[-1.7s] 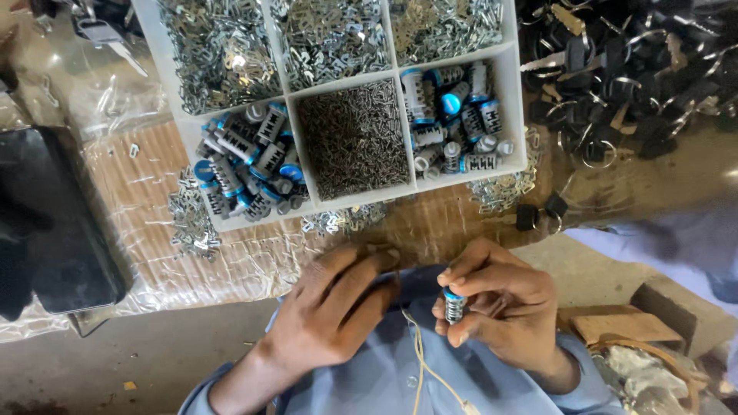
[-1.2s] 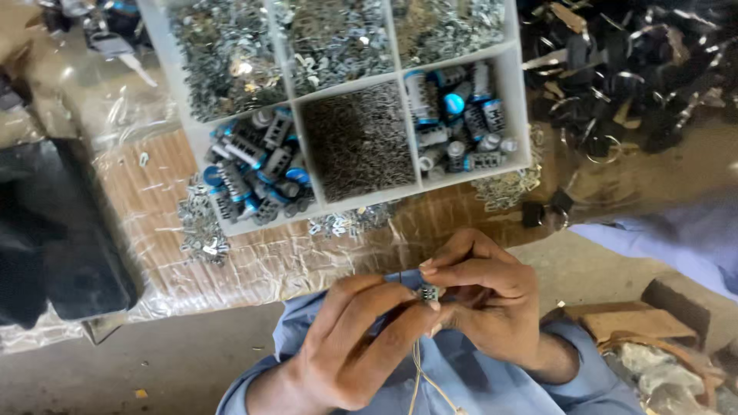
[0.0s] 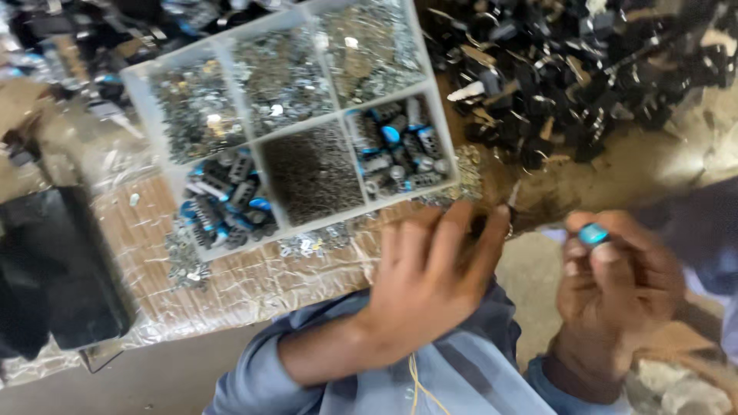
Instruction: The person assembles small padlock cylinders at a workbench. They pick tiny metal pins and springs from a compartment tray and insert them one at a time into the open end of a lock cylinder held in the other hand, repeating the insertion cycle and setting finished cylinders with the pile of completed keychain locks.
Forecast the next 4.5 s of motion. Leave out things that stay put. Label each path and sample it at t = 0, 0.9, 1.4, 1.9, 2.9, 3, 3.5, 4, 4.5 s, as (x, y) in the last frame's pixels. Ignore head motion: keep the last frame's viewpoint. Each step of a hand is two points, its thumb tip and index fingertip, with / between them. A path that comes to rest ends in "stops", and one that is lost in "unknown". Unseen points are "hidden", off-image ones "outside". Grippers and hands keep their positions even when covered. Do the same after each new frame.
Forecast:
grey lock cylinder with blue cap: (593, 236) (523, 245) (360, 309) hidden hidden hidden hidden hidden hidden
black-headed keys on a ring: (498, 219) (454, 269) (316, 321) hidden hidden hidden hidden hidden hidden
grey lock cylinder with blue cap: (393, 130) (393, 130) (393, 130) (398, 129) (336, 135) (346, 125) (340, 133) (346, 135) (342, 160)
left hand: (467, 256)/(481, 218) (445, 277)/(449, 246) (350, 312)/(330, 305) (291, 213)/(299, 175) (324, 171)/(312, 162) (324, 175)/(312, 170) (324, 175)/(317, 153) (322, 174)/(310, 154) (319, 164)/(308, 146)
right hand: (590, 250)/(594, 229) (539, 256)/(535, 236) (376, 310)/(372, 295) (429, 133)/(407, 111) (353, 131)/(332, 116) (360, 129)/(341, 110) (356, 166)/(348, 112) (358, 158)/(354, 109) (360, 172)/(355, 134)

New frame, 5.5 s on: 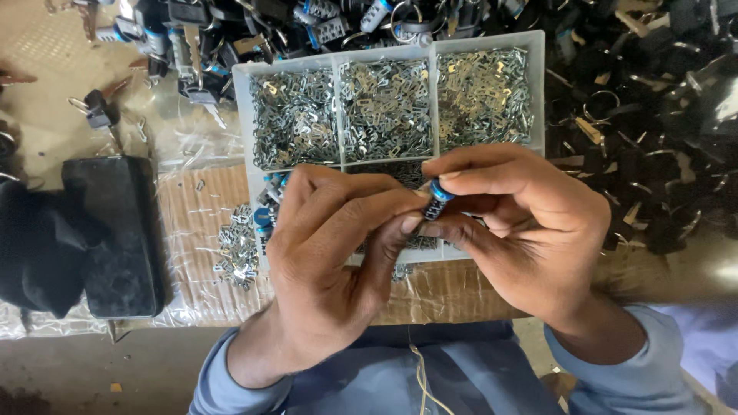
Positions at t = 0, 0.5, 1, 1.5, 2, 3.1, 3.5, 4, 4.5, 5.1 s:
grey lock cylinder with blue cap: (436, 201) (424, 208) (434, 209) (430, 213) (444, 192) (434, 217) (445, 187) (438, 205) (434, 215) (444, 190)
left hand: (409, 217)/(407, 198) (411, 225)/(400, 213) (406, 228)/(388, 200) (409, 222)/(379, 215) (416, 210)/(396, 189) (412, 226)/(387, 215) (416, 218)/(392, 198) (415, 222)/(403, 208) (421, 223)/(406, 215) (406, 211)/(396, 193)
right hand: (443, 215)/(453, 177) (438, 214)/(438, 198) (435, 223)/(449, 191) (428, 227)/(444, 206) (436, 206)/(443, 158) (438, 233)/(452, 201) (430, 193)/(442, 151) (437, 224)/(453, 179) (430, 234)/(446, 192) (442, 211)/(458, 164)

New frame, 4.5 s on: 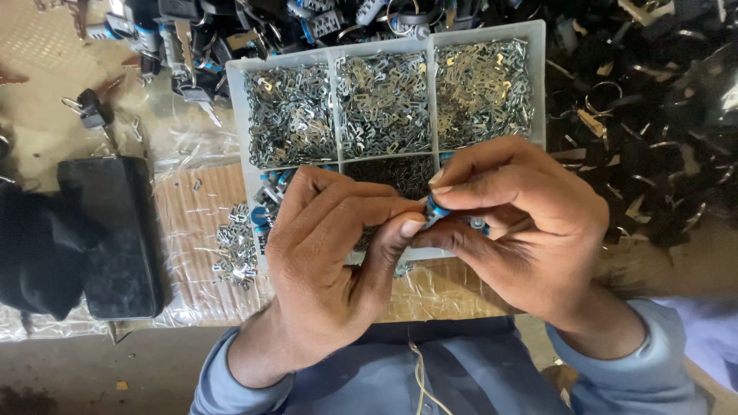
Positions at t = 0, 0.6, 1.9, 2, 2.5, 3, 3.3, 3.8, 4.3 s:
grey lock cylinder with blue cap: (434, 211) (444, 185) (443, 181) (434, 198) (430, 200) (436, 198) (438, 196) (438, 196) (438, 216)
left hand: (421, 219)/(405, 211) (406, 207)/(395, 189) (416, 197)/(408, 185) (407, 212)/(405, 196) (409, 218)/(380, 210) (376, 211)/(378, 186) (393, 215)/(383, 191) (395, 219)/(403, 210) (402, 239)/(396, 225)
right hand: (430, 230)/(446, 188) (442, 207)/(457, 158) (441, 204)/(455, 156) (440, 210)/(449, 171) (429, 213)/(437, 182) (438, 216)/(450, 173) (440, 217)/(453, 172) (438, 214)/(452, 169) (430, 238)/(457, 204)

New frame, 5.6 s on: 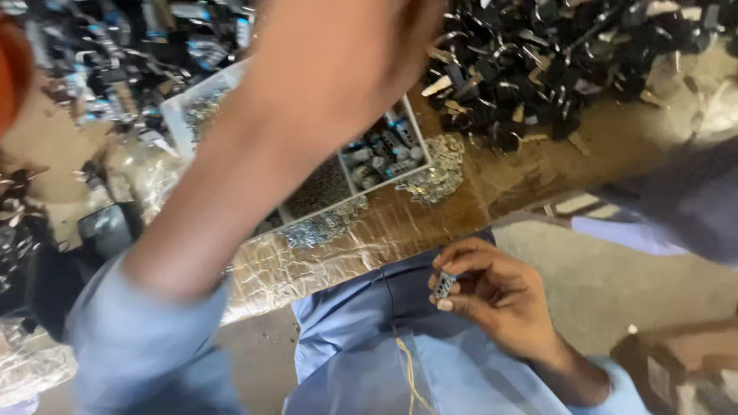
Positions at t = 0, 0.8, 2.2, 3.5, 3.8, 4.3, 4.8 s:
grey lock cylinder with blue cap: (445, 285) (524, 173) (345, 314) (390, 296) (398, 312) (431, 291) (418, 293)
right hand: (450, 304)/(452, 275) (511, 200)/(538, 160) (353, 333)/(334, 301) (400, 316)/(383, 286) (408, 335)/(394, 294) (435, 318)/(432, 276) (421, 317)/(417, 277)

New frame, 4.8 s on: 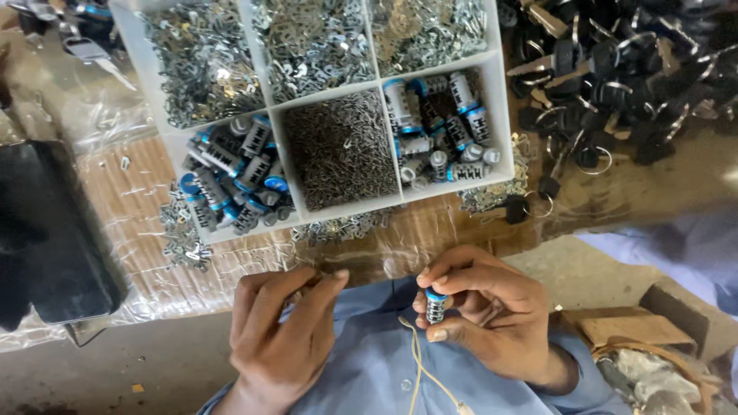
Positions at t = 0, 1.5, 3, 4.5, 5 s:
grey lock cylinder with blue cap: (436, 305) (362, 330) (376, 305) (440, 302) (407, 301)
left hand: (329, 294)/(333, 280) (337, 317)/(319, 296) (298, 316)/(290, 313) (371, 288)/(371, 280) (387, 334)/(381, 322)
right hand: (434, 331)/(438, 289) (375, 348)/(357, 316) (383, 326)/(374, 281) (440, 328)/(442, 283) (409, 329)/(407, 293)

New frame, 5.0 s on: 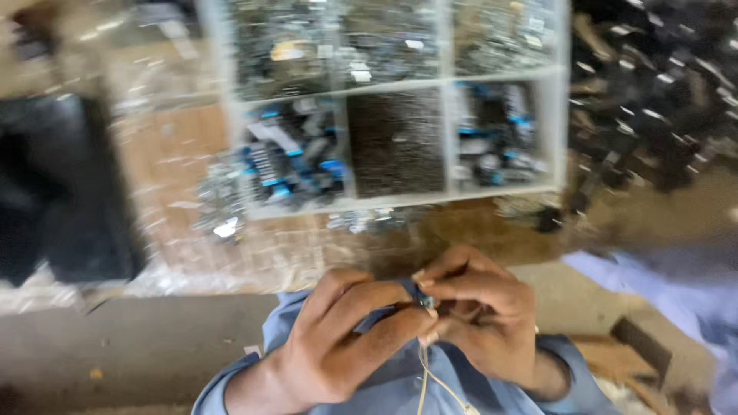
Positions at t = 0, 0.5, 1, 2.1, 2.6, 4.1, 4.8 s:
grey lock cylinder with blue cap: (426, 301) (355, 316) (371, 322) (378, 313) (393, 289) (479, 272) (430, 311)
black-headed keys on a ring: (560, 212) (560, 212) (560, 212) (560, 212) (560, 212) (295, 295) (394, 334)
left hand: (410, 330)/(410, 316) (289, 278)/(241, 242) (293, 286)/(245, 250) (343, 320)/(320, 279) (329, 312)/(323, 300) (350, 307)/(338, 274) (440, 311)/(418, 305)
right hand: (424, 329)/(427, 293) (362, 342)/(350, 298) (375, 347)/(361, 301) (383, 342)/(373, 301) (394, 314)/(396, 266) (498, 268)/(518, 252) (450, 322)/(442, 307)

